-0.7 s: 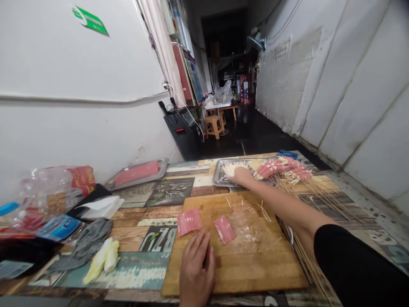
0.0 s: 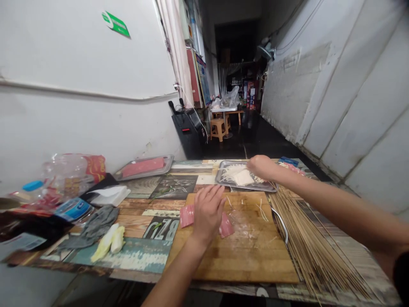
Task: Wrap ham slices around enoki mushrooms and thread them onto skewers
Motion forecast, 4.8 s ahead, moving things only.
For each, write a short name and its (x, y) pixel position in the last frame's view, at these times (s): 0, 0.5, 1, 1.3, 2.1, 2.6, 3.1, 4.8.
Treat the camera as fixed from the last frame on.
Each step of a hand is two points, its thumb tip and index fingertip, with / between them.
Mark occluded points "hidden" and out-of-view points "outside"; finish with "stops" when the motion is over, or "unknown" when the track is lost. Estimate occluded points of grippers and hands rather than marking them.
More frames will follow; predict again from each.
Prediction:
pink ham slice: (226, 226) (226, 226) (226, 226) (224, 225) (221, 221) (222, 219) stops
small bunch of enoki mushrooms: (248, 166) (256, 199) (250, 201) (242, 199) (226, 226) hidden hidden hidden
left hand: (225, 199)/(227, 188) (250, 204)/(252, 211) (249, 208)/(247, 219) (243, 204)/(247, 207) (226, 226)/(228, 227) (230, 237)/(228, 228) (225, 231)/(228, 228) (224, 224)/(226, 224)
right hand: (249, 169)/(251, 172) (266, 196)/(269, 200) (251, 206)/(255, 212) (239, 206)/(245, 209) (226, 224)/(225, 228) (228, 235)/(225, 231) (226, 230)/(221, 230) (223, 227)/(221, 227)

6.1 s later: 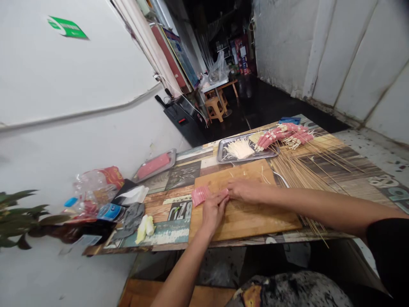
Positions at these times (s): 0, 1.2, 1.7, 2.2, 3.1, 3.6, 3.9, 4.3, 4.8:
pink ham slice: (223, 195) (224, 194) (225, 194) hidden hidden (225, 188) stops
bamboo skewer: hidden hidden hidden hidden hidden hidden hidden (290, 168) (241, 196)
left hand: (227, 198)/(230, 194) (226, 196)/(228, 197) (226, 194)/(228, 198) (225, 193)/(225, 195) (226, 190)/(227, 189) (227, 190)/(231, 187) (228, 189)/(231, 188) stops
right hand: (227, 198)/(230, 199) (227, 194)/(233, 198) (227, 194)/(230, 194) (224, 192)/(229, 193) (225, 188)/(228, 189) (285, 180)/(290, 184) (301, 184)/(300, 186) (295, 182)/(293, 184) (255, 208)/(251, 206)

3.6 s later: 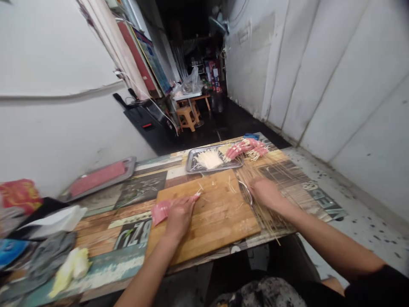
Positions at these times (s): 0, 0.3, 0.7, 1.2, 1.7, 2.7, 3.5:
bamboo skewer: hidden hidden (253, 176) (210, 205) (209, 204) (207, 203) (203, 197)
right hand: (249, 187)/(253, 191) (261, 191)/(261, 192) (257, 188)/(255, 191) (223, 217)/(219, 216) (221, 215)/(217, 214) (219, 212)/(218, 215) (207, 201)/(206, 202)

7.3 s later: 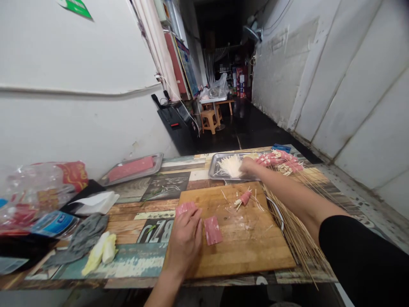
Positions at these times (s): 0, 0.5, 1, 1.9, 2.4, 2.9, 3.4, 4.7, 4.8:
small bunch of enoki mushrooms: hidden (239, 170) (241, 170) (251, 173) (269, 182) (244, 188) (222, 196) (215, 235) (214, 234)
left hand: (198, 220)/(203, 210) (239, 175)/(237, 172) (240, 176)/(237, 173) (250, 177)/(253, 177) (267, 190)/(260, 195) (246, 190)/(242, 201) (221, 198)/(225, 190) (211, 243)/(217, 240) (210, 245)/(218, 241)

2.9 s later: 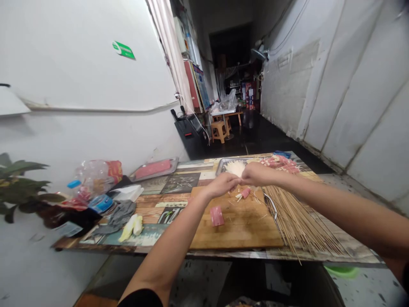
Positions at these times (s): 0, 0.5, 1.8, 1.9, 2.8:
small bunch of enoki mushrooms: (242, 179) (224, 186) (218, 218) stops
left hand: (242, 180)/(240, 189) (224, 187)/(227, 182) (214, 223)/(220, 223) (214, 224)/(220, 223) (218, 223)/(221, 217)
right hand: (240, 184)/(249, 187) (220, 185)/(224, 187) (220, 224)/(219, 225) (220, 226)/(222, 226) (218, 218)/(217, 222)

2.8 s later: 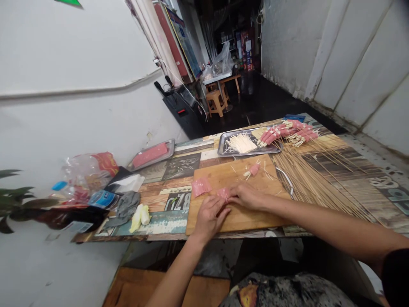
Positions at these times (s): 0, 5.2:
left hand: (227, 207)/(230, 200) (221, 192)/(222, 196)
right hand: (227, 201)/(227, 204) (222, 188)/(224, 192)

